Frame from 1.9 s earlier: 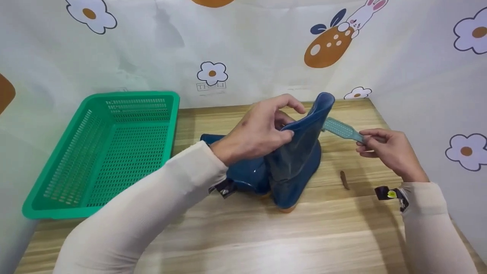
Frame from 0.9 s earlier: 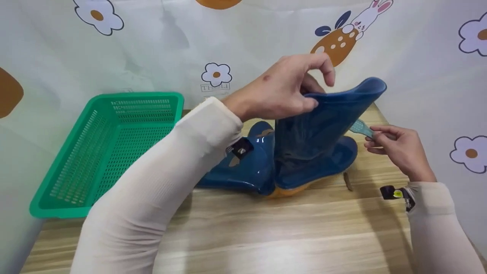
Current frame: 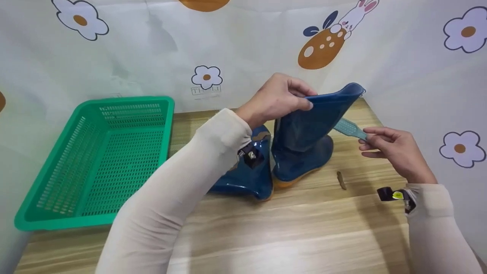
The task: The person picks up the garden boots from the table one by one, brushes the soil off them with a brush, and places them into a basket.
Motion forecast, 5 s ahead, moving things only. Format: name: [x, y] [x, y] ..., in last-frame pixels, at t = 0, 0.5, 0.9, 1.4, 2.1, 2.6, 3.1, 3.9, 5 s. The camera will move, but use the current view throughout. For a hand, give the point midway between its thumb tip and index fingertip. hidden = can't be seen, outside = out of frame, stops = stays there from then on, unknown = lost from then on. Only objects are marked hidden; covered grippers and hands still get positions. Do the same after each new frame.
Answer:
blue rubber boot: [306, 135] [307, 140] [311, 135] [325, 123] [318, 139] [311, 141] [310, 146] [300, 152] [290, 150]
light teal brush: [354, 130] [353, 130] [355, 128] [369, 127] [360, 123] [353, 120] [355, 124] [353, 127] [302, 129]
left hand: [311, 103] [305, 120] [310, 105] [323, 83] [313, 96] [297, 93] [306, 79] [264, 99] [254, 114]
right hand: [362, 136] [363, 137] [364, 135] [372, 131] [371, 132] [368, 133] [368, 134] [365, 137] [319, 134]

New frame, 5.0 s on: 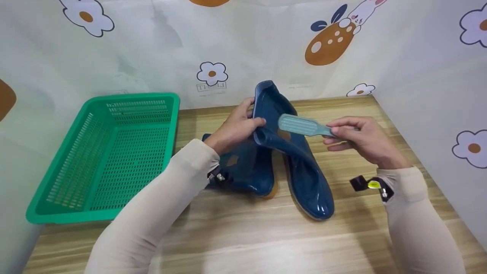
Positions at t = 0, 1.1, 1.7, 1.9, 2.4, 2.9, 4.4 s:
blue rubber boot: [295, 148] [291, 151] [289, 151] [288, 152] stops
light teal brush: [308, 127] [298, 137] [292, 132] [305, 136] [301, 132] [314, 126] [312, 127]
left hand: [260, 111] [252, 117] [251, 117] [251, 117] [252, 117] [253, 117] [250, 120]
right hand: [326, 132] [312, 141] [311, 136] [318, 141] [318, 137] [328, 134] [326, 135]

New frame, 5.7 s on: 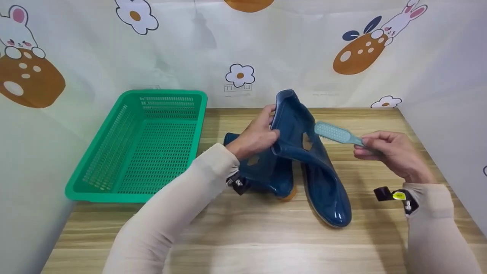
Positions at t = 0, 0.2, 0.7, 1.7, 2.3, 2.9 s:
light teal brush: [341, 135] [320, 143] [340, 142] [329, 148] [352, 145] hidden
left hand: [277, 121] [276, 122] [277, 122] [273, 125] [293, 109] unknown
right hand: [355, 145] [339, 150] [354, 150] [347, 153] [369, 153] unknown

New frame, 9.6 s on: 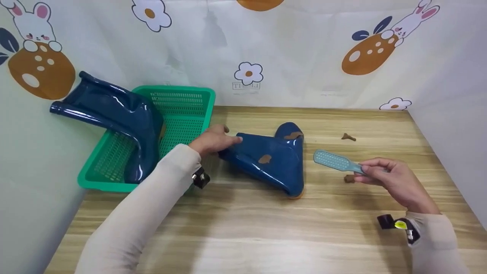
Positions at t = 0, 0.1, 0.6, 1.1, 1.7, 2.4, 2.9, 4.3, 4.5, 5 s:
blue rubber boot: [271, 159] [270, 158] [274, 154] [275, 151] [274, 146] stops
light teal brush: [341, 163] [338, 162] [325, 158] [308, 150] [302, 148] [309, 150] [300, 146] [306, 138] [297, 150] [293, 146]
left hand: [231, 137] [232, 132] [238, 113] [242, 121] stops
right hand: [357, 170] [354, 169] [340, 164] [324, 155] [316, 153] [323, 153] [317, 152] [320, 148] [316, 155] [312, 153]

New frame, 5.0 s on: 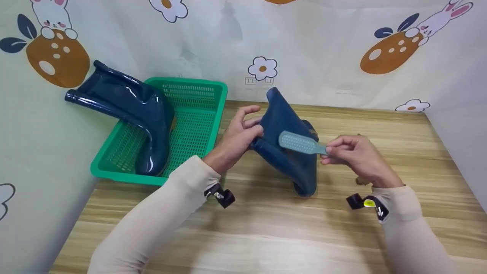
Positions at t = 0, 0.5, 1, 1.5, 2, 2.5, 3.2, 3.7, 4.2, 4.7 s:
blue rubber boot: [288, 143] [287, 143] [286, 143] [284, 143] [283, 143] [284, 143] [285, 143] [284, 142] [274, 140] [270, 141]
light teal brush: [307, 145] [317, 140] [326, 141] [343, 148] [328, 155] [316, 142] [326, 145] [357, 150] [330, 156] [331, 145]
left hand: [257, 121] [255, 123] [255, 123] [253, 123] [252, 122] [254, 123] [255, 123] [253, 121] [241, 115] [243, 105]
right hand: [326, 153] [332, 151] [340, 151] [356, 156] [345, 162] [334, 150] [345, 154] [372, 158] [346, 161] [344, 151]

